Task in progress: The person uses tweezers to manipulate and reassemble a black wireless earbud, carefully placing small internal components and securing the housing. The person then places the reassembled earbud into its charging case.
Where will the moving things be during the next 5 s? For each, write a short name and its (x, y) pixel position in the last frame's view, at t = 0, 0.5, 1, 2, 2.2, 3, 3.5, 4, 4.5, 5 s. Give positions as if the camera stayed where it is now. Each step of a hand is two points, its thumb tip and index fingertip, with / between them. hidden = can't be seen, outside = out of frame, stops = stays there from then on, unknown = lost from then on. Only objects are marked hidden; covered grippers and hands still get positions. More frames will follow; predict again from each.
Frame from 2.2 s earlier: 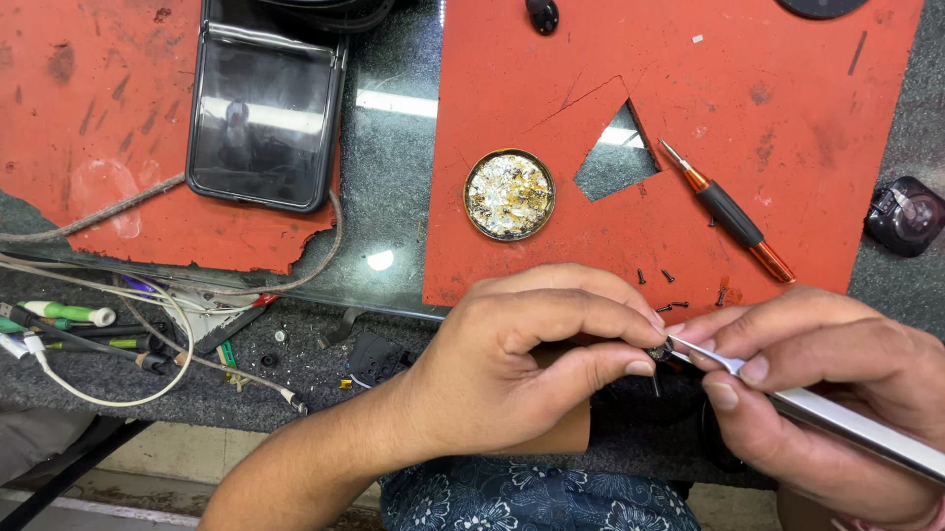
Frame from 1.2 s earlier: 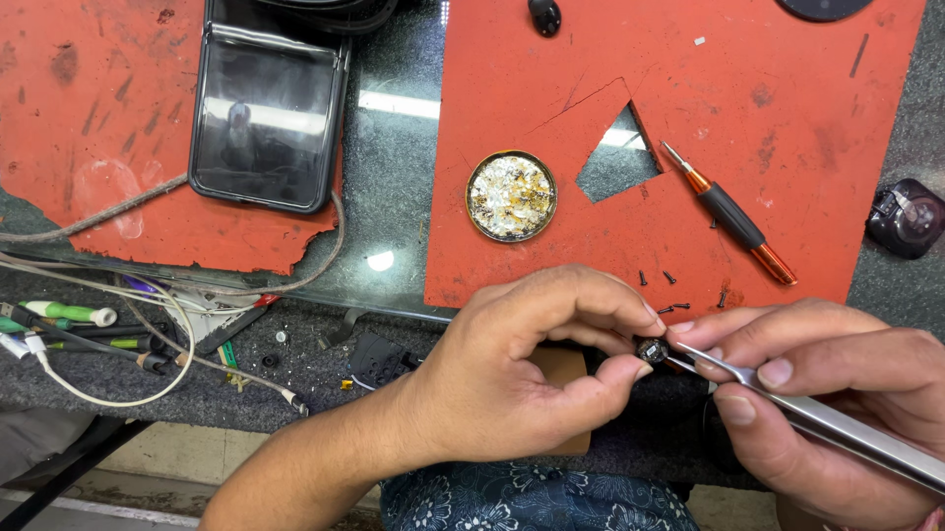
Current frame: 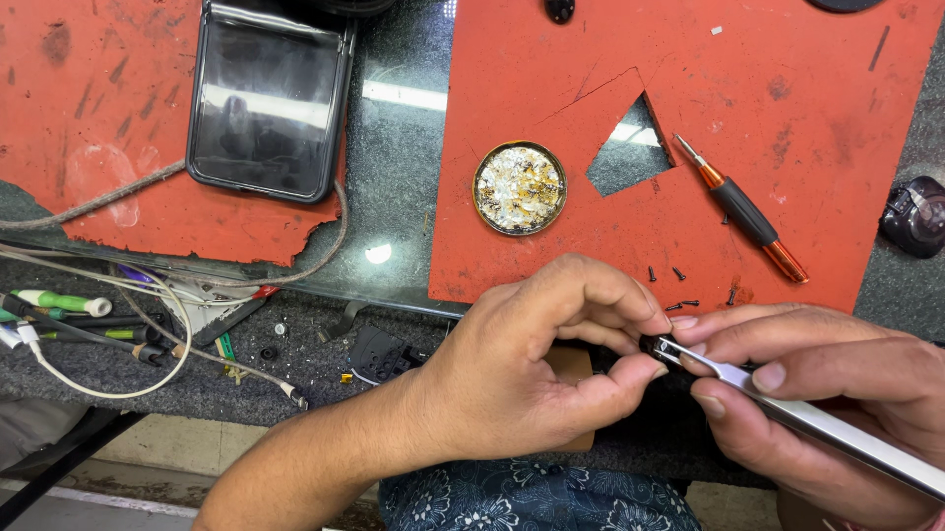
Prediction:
silver metal tweezers: (809, 419) (810, 420) (820, 420) (774, 416) (768, 419) (760, 414) (757, 423) (751, 427) (748, 430) (740, 412)
black earbud housing with stem: (659, 348) (673, 359) (671, 364) (668, 381) (669, 387) (669, 410) (660, 421) (657, 420) (656, 432) (652, 435)
left hand: (647, 376)/(630, 322) (641, 377)/(652, 367) (644, 390)/(655, 380) (636, 392)/(644, 383) (637, 397)/(642, 393) (638, 409)/(641, 404) (630, 417)/(634, 413) (628, 426)/(630, 418) stops
right hand: (712, 389)/(771, 369) (708, 388)/(758, 387) (727, 400)/(791, 366) (681, 393)/(694, 359) (681, 402)/(697, 372) (679, 413)/(690, 388) (673, 425)/(679, 395) (671, 426)/(692, 397) (671, 434)/(676, 398) (656, 429)/(673, 407)

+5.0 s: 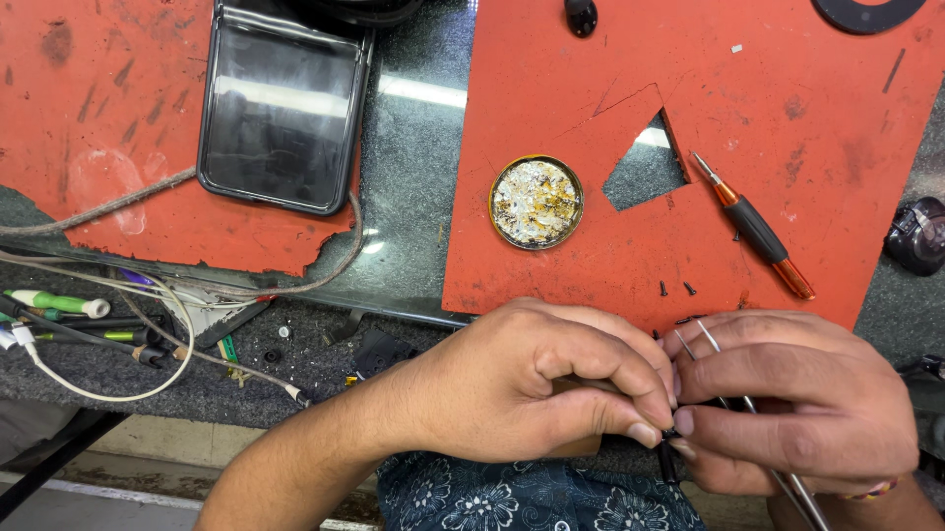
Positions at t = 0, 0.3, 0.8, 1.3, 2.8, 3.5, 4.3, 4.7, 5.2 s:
silver metal tweezers: (753, 425) (753, 432) (802, 410) (795, 402) (751, 366) (751, 361) (750, 367) (758, 361) (749, 381)
black earbud housing with stem: (666, 445) (662, 449) (622, 332) (618, 311) (616, 314) (613, 309) (610, 311) (609, 306) (615, 311)
left hand: (639, 438)/(642, 435) (636, 437)/(639, 434) (595, 370)/(615, 344) (582, 342)/(607, 312) (586, 352)/(601, 314) (585, 342)/(605, 311) (587, 347)/(596, 321) (584, 346)/(596, 321) (590, 343)/(600, 310)
right hand: (668, 439)/(687, 419) (665, 452)/(691, 423) (705, 384)/(715, 347) (700, 359)/(745, 364) (670, 333)/(715, 346) (668, 335)/(714, 341) (670, 335)/(717, 345) (681, 334)/(730, 319) (665, 359)/(713, 356)

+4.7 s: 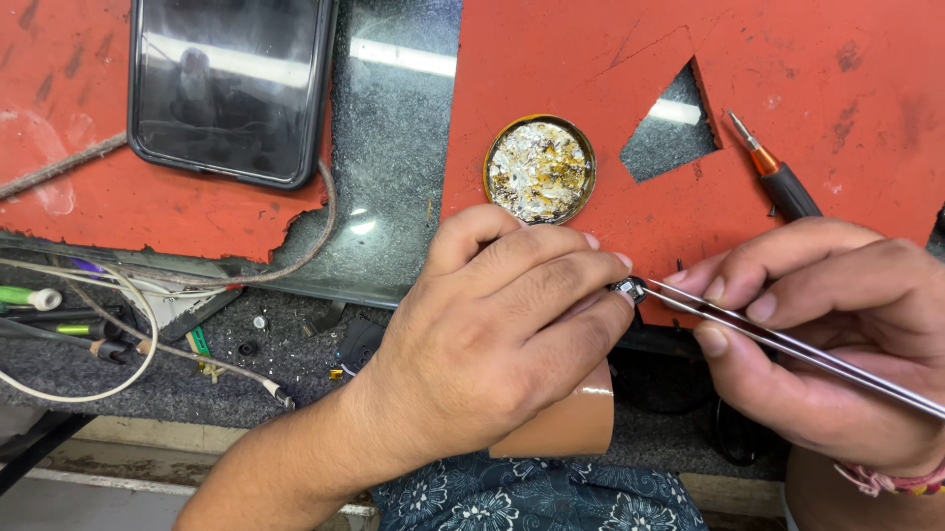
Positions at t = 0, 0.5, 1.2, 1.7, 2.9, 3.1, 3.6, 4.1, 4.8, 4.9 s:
silver metal tweezers: (805, 354) (796, 378) (790, 382) (789, 380) (783, 371) (783, 371) (801, 367) (792, 367) stops
right hand: (710, 322)/(771, 304) (691, 350)/(752, 348) (675, 334)/(749, 338) (673, 332)/(750, 338) (672, 333)/(741, 333) (672, 329)/(737, 333) (705, 322)/(784, 328) (697, 324)/(761, 333) stops

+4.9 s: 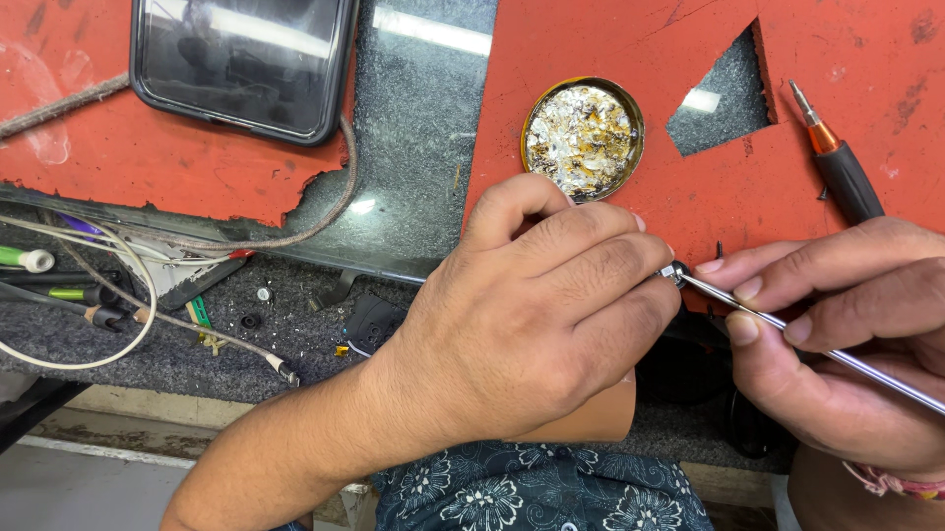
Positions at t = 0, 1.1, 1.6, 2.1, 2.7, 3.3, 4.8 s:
silver metal tweezers: (834, 354) (839, 354) (843, 356) (843, 357) (846, 363) (844, 363) (834, 406)
black earbud housing with stem: (675, 273) (679, 273) (680, 274) (680, 275) (685, 276) (684, 276) (720, 323)
left hand: (652, 327)/(663, 294) (642, 328)/(667, 296) (639, 330)/(669, 294) (654, 337)/(666, 298) (655, 335)/(670, 298) (659, 336)/(672, 296) (689, 353)/(714, 329)
right hand: (736, 307)/(809, 320) (739, 307)/(814, 324) (744, 312)/(816, 327) (744, 304)/(813, 328) (744, 309)/(813, 333) (741, 308)/(821, 332) (708, 345)/(753, 301)

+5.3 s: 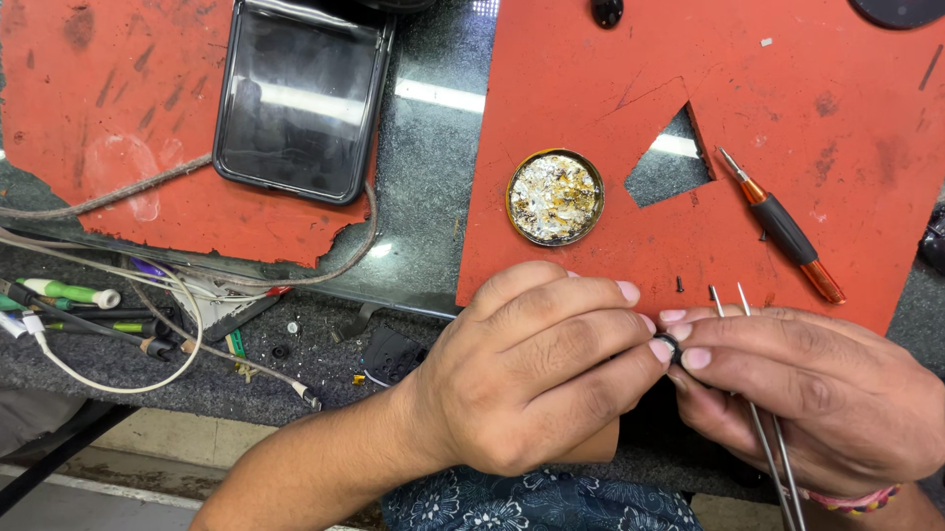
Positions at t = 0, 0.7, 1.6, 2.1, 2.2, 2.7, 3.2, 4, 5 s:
silver metal tweezers: (765, 416) (767, 415) (764, 421) (752, 421) (766, 419) (910, 330) (891, 210) stops
black earbud housing with stem: (670, 350) (676, 357) (671, 366) (662, 363) (650, 360) (647, 332) (630, 318) (641, 315) (644, 307)
black rounded earbud shell with ear tip: (607, 10) (607, 10) (607, 10) (607, 10) (607, 10) (607, 10) (607, 10) (701, 52) (692, 310)
left hand: (614, 374)/(660, 348) (645, 374)/(662, 359) (651, 388)/(648, 384) (653, 373)/(643, 351) (642, 378)/(624, 347) (617, 328)/(642, 316) (613, 325)/(643, 283) (626, 332)/(645, 271) (600, 340)/(656, 261)
right hand: (683, 391)/(691, 349) (676, 383)/(704, 341) (667, 378)/(698, 340) (655, 380)/(690, 343) (668, 386)/(706, 352) (916, 219)/(930, 231) (791, 164)/(851, 131) (699, 85)/(717, 54) (718, 326)/(705, 286)

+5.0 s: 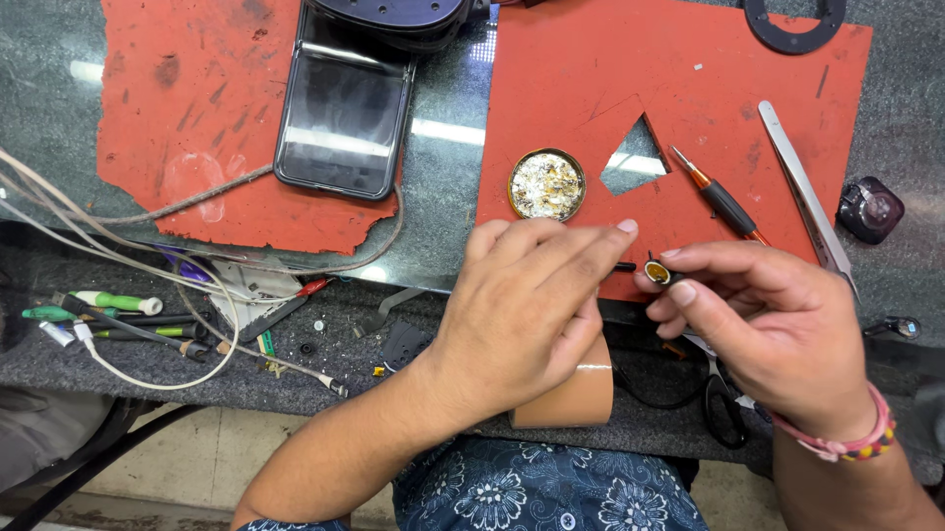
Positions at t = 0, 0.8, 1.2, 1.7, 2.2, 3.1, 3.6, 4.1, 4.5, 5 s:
silver metal tweezers: (809, 199) (809, 199) (809, 199) (809, 199) (809, 199) (757, 246) (723, 278) (709, 280) (707, 281) (715, 286)
black earbud housing with stem: (620, 267) (623, 279) (622, 279) (620, 271) (621, 265) (620, 262) (608, 260) stops
black rounded earbud shell with ear tip: (660, 273) (641, 263) (677, 254) (653, 247) (651, 253) stops
left hand: (589, 303)/(624, 226) (631, 311)/(634, 233) (628, 308)/(626, 253) (627, 303)/(616, 235) (626, 296)/(621, 227) (608, 301)/(622, 272) stops
right hand: (685, 293)/(671, 262) (662, 277)/(664, 252) (694, 271)/(708, 253) (672, 263)/(678, 245) (667, 301)/(675, 271) (851, 311)/(869, 287) (698, 319)/(735, 306) (686, 316)/(726, 292) (682, 314)/(717, 302) (689, 318)/(727, 297)

